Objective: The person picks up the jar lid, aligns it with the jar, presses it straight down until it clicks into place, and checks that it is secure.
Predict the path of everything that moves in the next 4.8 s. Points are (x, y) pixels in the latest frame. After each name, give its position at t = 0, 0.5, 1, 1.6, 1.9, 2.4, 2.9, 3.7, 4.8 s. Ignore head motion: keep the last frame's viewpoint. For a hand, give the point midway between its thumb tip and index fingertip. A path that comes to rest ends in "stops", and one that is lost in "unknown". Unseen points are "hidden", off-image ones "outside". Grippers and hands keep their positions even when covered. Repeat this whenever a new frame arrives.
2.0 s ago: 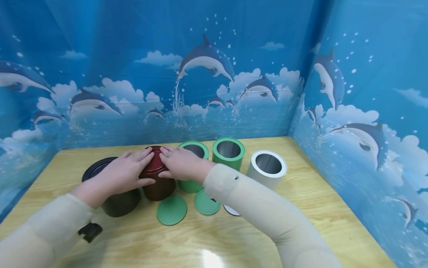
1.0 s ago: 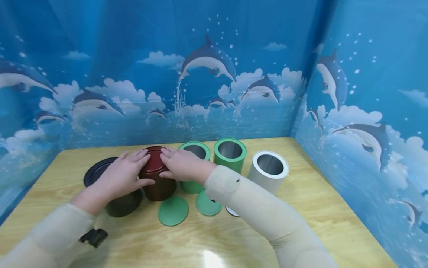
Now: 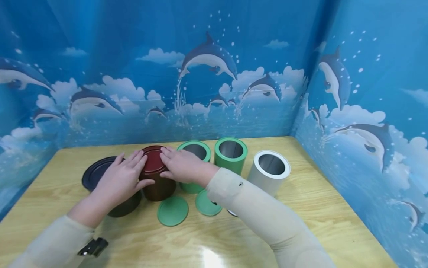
left hand: (149, 169) (150, 170) (156, 180) (153, 178) (149, 179) (148, 182) (145, 184) (158, 168) (160, 177)
right hand: (158, 165) (157, 165) (159, 175) (160, 175) (160, 175) (161, 175) (163, 172) (160, 171) (158, 167)

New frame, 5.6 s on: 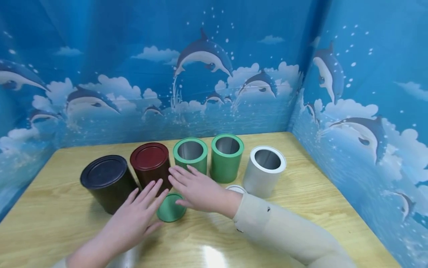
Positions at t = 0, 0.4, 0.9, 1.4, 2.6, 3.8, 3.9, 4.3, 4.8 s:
green round lid: (171, 208) (171, 208) (171, 208) (171, 208) (173, 209) (175, 199) (175, 198) (178, 194) (179, 191)
left hand: (165, 207) (166, 215) (169, 215) (170, 216) (171, 216) (172, 207) (173, 205) (175, 201) (176, 198)
right hand: (171, 191) (178, 205) (177, 208) (176, 209) (177, 210) (181, 201) (181, 200) (184, 196) (185, 194)

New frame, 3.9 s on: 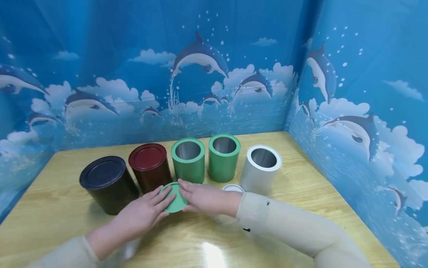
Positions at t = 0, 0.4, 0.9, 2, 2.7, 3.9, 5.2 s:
green round lid: (173, 197) (176, 193) (177, 190) (182, 174) (186, 158) (188, 148) (187, 150)
left hand: (171, 205) (173, 200) (174, 197) (178, 182) (185, 165) (189, 151) (190, 158)
right hand: (179, 199) (182, 195) (182, 193) (187, 179) (190, 161) (192, 151) (188, 152)

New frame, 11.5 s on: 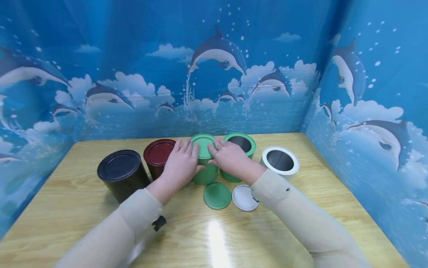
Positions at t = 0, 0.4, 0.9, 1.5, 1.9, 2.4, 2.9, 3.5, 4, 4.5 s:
left hand: (200, 156) (200, 158) (201, 164) (212, 151) (209, 152) (207, 154) (202, 164) (203, 189) (209, 199) (213, 202)
right hand: (207, 155) (204, 156) (205, 155) (208, 153) (207, 153) (206, 153) (212, 157) (219, 177) (220, 194) (220, 199)

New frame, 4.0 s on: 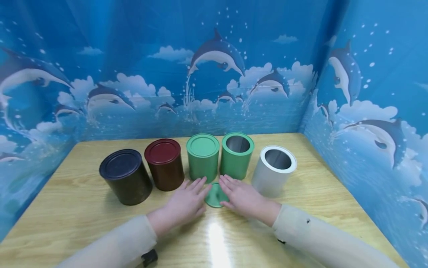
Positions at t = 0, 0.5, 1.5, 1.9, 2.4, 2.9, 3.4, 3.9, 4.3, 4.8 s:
green round lid: (216, 195) (216, 195) (213, 197) (215, 191) (220, 178) (230, 165) (235, 152) (237, 144) stops
left hand: (208, 198) (212, 201) (214, 204) (215, 199) (221, 186) (231, 171) (236, 158) (239, 149) stops
right hand: (219, 193) (219, 197) (217, 201) (220, 196) (227, 183) (236, 169) (240, 157) (243, 147) stops

